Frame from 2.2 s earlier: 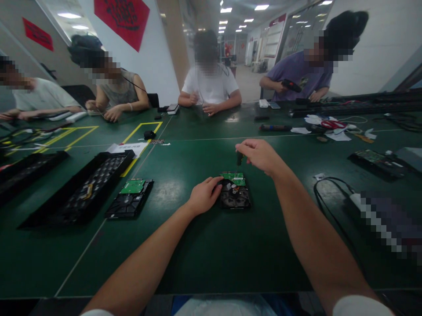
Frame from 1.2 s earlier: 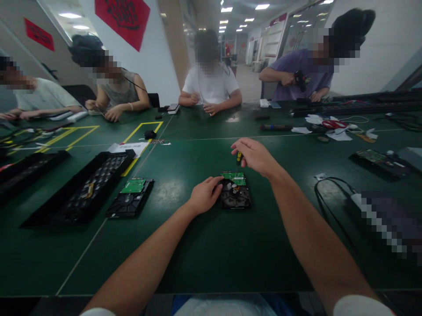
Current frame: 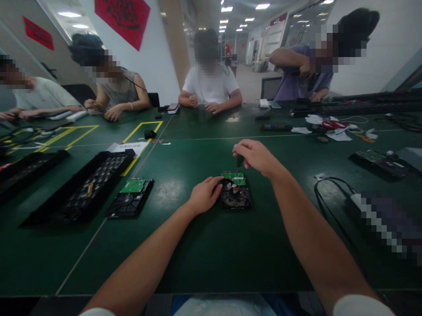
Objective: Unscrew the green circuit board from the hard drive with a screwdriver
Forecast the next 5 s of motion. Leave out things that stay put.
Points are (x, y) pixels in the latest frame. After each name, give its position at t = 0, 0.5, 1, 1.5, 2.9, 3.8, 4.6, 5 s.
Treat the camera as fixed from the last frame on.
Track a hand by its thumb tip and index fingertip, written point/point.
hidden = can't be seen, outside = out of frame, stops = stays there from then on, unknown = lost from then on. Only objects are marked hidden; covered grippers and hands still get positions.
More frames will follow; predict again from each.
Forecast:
right hand: (233, 145)/(234, 153) (230, 146)/(230, 151) (239, 145)/(243, 151) (235, 141)/(233, 148) (237, 143)/(238, 148) (232, 146)/(230, 149) (231, 145)/(231, 152) (232, 148)/(235, 149)

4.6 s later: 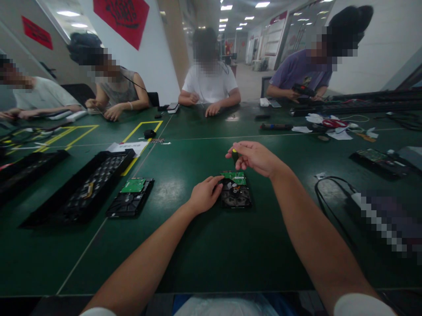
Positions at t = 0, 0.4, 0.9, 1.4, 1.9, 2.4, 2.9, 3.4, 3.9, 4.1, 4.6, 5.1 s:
right hand: (231, 145)/(231, 151) (232, 147)/(235, 149) (232, 146)/(230, 154) (233, 145)/(231, 149) (238, 143)/(245, 150) (235, 144)/(234, 153) (233, 143)/(233, 148) (234, 143)/(233, 149) (234, 142)/(233, 146) (236, 143)/(241, 149) (233, 144)/(233, 150) (236, 144)/(242, 148)

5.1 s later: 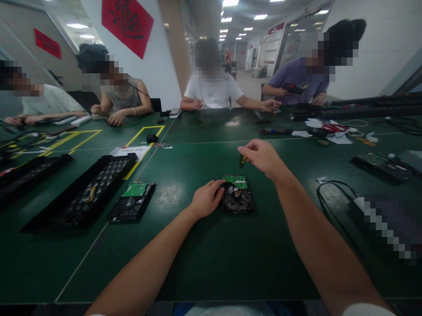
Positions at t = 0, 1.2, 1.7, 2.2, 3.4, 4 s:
right hand: (237, 148)/(242, 152) (234, 150)/(237, 154) (236, 145)/(239, 151) (232, 149)/(234, 157) (234, 147)/(232, 156) (237, 143)/(237, 151)

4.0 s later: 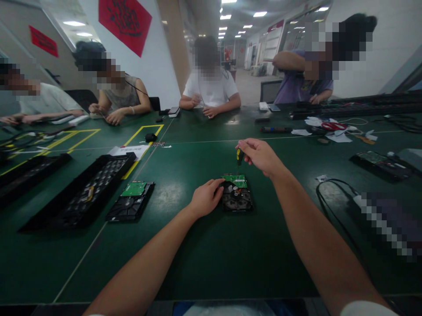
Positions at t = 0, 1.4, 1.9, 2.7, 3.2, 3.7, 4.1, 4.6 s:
right hand: (238, 141)/(237, 149) (235, 145)/(242, 151) (234, 145)/(234, 153) (240, 147)/(236, 147) (240, 149)/(241, 152) (236, 149)/(233, 152) stops

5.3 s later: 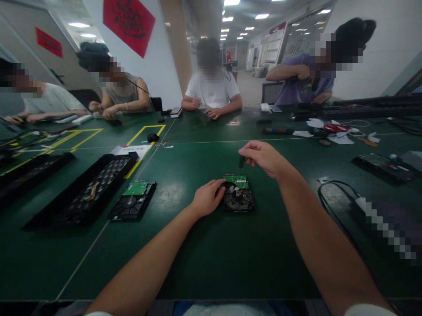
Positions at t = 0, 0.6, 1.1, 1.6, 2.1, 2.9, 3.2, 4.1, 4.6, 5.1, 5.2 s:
right hand: (238, 152)/(242, 153) (237, 147)/(237, 152) (239, 150)/(244, 153) (231, 153)/(231, 159) (237, 151)/(244, 152) (234, 149)/(233, 155) (233, 148)/(235, 155) (236, 148)/(239, 155) (239, 150)/(239, 155) (238, 145)/(237, 146) (240, 144)/(240, 144)

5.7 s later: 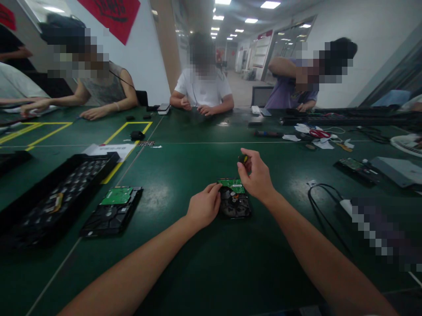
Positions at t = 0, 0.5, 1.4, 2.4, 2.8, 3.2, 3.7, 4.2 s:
black and yellow screwdriver: (243, 162) (247, 164) (251, 166) (251, 167) (252, 168) (249, 170) stops
hard drive with green circuit board: (234, 199) (234, 199) (242, 205) (242, 200) stops
left hand: (220, 193)/(222, 184) (219, 189)/(221, 185) (229, 205)/(229, 193) (234, 205)/(229, 192) stops
right hand: (240, 162)/(241, 149) (243, 170)/(250, 153) (246, 172)/(255, 154) (246, 172)/(257, 156) (246, 173)/(256, 156) (243, 173)/(250, 155) stops

